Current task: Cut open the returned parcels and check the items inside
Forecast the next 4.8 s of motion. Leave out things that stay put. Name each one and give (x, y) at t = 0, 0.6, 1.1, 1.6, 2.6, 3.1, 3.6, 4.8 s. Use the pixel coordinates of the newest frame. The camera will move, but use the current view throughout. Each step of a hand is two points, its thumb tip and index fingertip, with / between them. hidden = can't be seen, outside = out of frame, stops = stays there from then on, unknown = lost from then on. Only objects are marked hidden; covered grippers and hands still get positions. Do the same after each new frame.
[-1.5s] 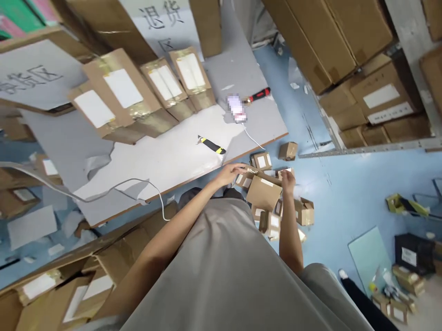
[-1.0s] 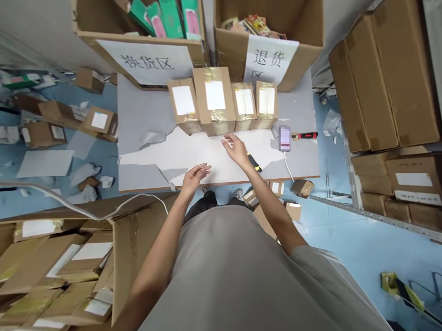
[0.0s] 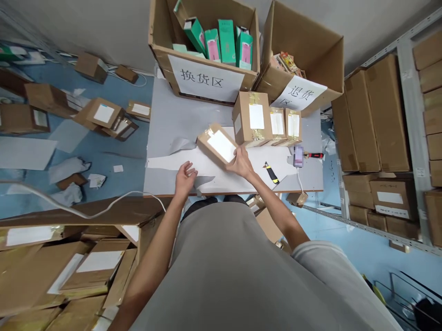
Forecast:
small taped cardboard parcel with white label: (218, 147) (227, 183) (231, 170) (233, 168) (250, 172) (246, 170) (234, 170) (183, 180)
left hand: (198, 171)/(191, 160) (217, 192)/(210, 181) (213, 174)/(211, 175) (215, 180)/(211, 177) (253, 182)/(252, 177) (241, 178)/(240, 174) (217, 176)/(215, 173) (177, 199)/(171, 198)
right hand: (227, 167)/(231, 154) (238, 196)/(242, 178) (247, 170)/(245, 173) (249, 174)/(249, 171) (267, 169)/(263, 175) (264, 169)/(262, 173) (251, 168)/(252, 171) (199, 165)/(201, 161)

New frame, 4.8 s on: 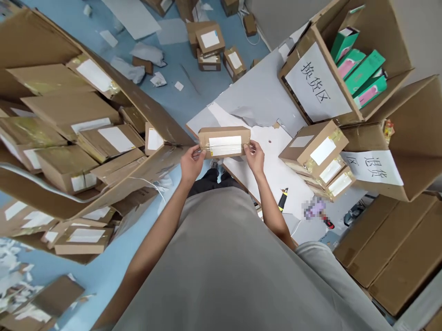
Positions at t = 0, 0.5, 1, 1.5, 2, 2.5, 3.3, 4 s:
small taped cardboard parcel with white label: (224, 143) (226, 145) (226, 145) (221, 143) (222, 138) (223, 135) (223, 135) (204, 140)
black and yellow utility knife: (282, 200) (274, 186) (264, 169) (251, 149) (249, 125) (218, 135) (221, 132) (222, 129)
left hand: (205, 151)/(202, 146) (208, 147)/(202, 148) (210, 147)/(202, 142) (205, 153)/(198, 145) (205, 140)/(202, 137) (208, 140)/(204, 136) (207, 140)/(205, 135) (201, 156)/(176, 140)
right hand: (244, 144)/(247, 141) (272, 172)/(276, 169) unknown

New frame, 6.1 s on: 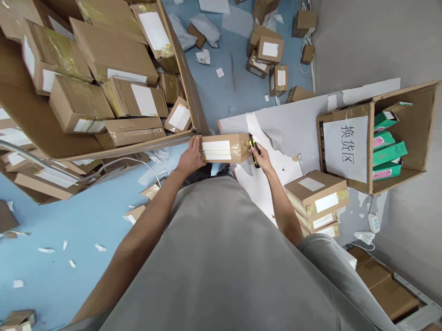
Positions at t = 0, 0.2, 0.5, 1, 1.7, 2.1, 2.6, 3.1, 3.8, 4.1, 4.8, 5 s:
small taped cardboard parcel with white label: (224, 148) (241, 144) (248, 142) (250, 140) (252, 140) (253, 142) (252, 142) (246, 150) stops
black and yellow utility knife: (254, 151) (273, 142) (259, 141) (255, 153) (245, 158) (249, 165) (280, 135) (268, 159) (264, 158) (263, 170) (259, 172) (262, 172)
left hand: (209, 161)/(202, 136) (227, 162)/(217, 135) (231, 148)/(234, 139) (239, 142)/(234, 138) (239, 142)/(234, 139) (239, 143)/(236, 140) (240, 142)/(237, 140) (251, 152)/(253, 145) (253, 157)/(257, 152) (252, 156)/(256, 152) (251, 158)/(255, 153) (253, 160)/(257, 156)
right hand: (250, 143)/(248, 147) (268, 142)/(263, 137) (260, 141)/(258, 127) (253, 155)/(249, 144) (247, 165)/(241, 153) (256, 172)/(249, 168) (278, 137)/(275, 132) (264, 161)/(261, 152) (262, 162)/(266, 154) (263, 175)/(261, 171) (258, 178)/(257, 172) (262, 176)/(261, 168)

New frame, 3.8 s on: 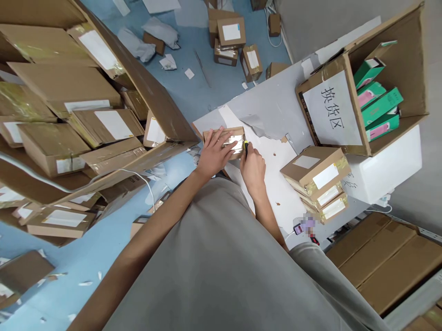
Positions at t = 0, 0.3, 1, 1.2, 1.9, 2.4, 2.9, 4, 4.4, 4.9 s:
small taped cardboard parcel with white label: (227, 143) (227, 144) (227, 143) (229, 144) (232, 146) (240, 158) (258, 159) (264, 186) (263, 179) (263, 178)
black and yellow utility knife: (246, 149) (248, 161) (245, 164) (248, 164) (246, 165) (252, 186) (279, 205) (279, 206) (280, 205) (271, 201)
left hand: (234, 150)/(238, 145) (233, 149)/(237, 145) (233, 152)/(236, 146) (234, 153)/(239, 148) (236, 157)/(242, 153) (247, 179)/(253, 178) (249, 150)/(242, 142) (260, 201)/(272, 189) (272, 199)/(279, 194) (270, 198)/(278, 193)
right hand: (244, 153)/(247, 144) (249, 166)/(247, 162) (245, 171)/(244, 165) (247, 168)/(246, 159) (245, 167)/(247, 160) (249, 190)/(245, 187) (281, 202)/(279, 196) (281, 204)/(277, 199) (279, 205)/(280, 197) (270, 202)/(274, 195)

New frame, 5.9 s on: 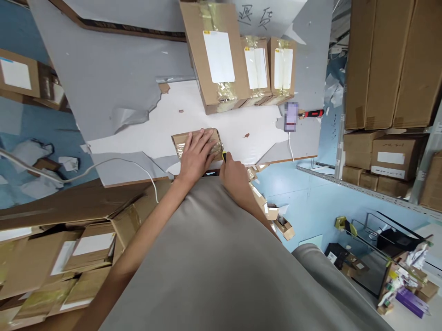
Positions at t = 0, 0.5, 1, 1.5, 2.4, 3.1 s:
small taped cardboard parcel with white label: (198, 147) (195, 141) (197, 142) (199, 143) (208, 142) (209, 145)
black and yellow utility knife: (224, 157) (221, 149) (224, 155) (229, 167) (186, 158) (187, 170)
left hand: (216, 152)/(218, 142) (215, 147)/(216, 136) (214, 146)/(216, 137) (216, 147)/(218, 137) (180, 137)/(180, 134) (180, 139)/(183, 136)
right hand: (225, 163)/(225, 157) (224, 162)/(223, 155) (226, 161)/(225, 157) (225, 158)/(221, 158) (185, 163)/(185, 147) (192, 182)/(193, 173)

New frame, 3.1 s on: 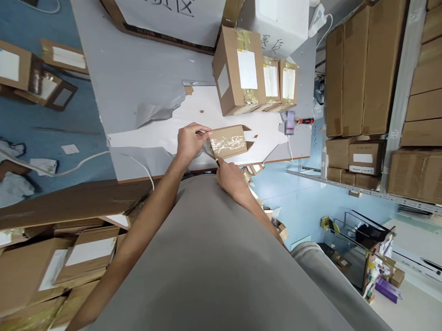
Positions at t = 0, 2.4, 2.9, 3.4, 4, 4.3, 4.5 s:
small taped cardboard parcel with white label: (228, 142) (212, 144) (235, 135) (228, 138) stops
black and yellow utility knife: (216, 160) (249, 132) (268, 139) (260, 133) (224, 142) stops
left hand: (209, 133)/(211, 131) (193, 130)/(203, 140) (226, 145)/(223, 136) (214, 146)/(209, 140) (218, 148)/(212, 143) stops
right hand: (222, 169)/(219, 163) (236, 133)/(227, 127) (261, 132)/(256, 129) (254, 133)/(251, 127) (229, 144)/(220, 144) (228, 143)/(219, 142) (228, 141)/(222, 144)

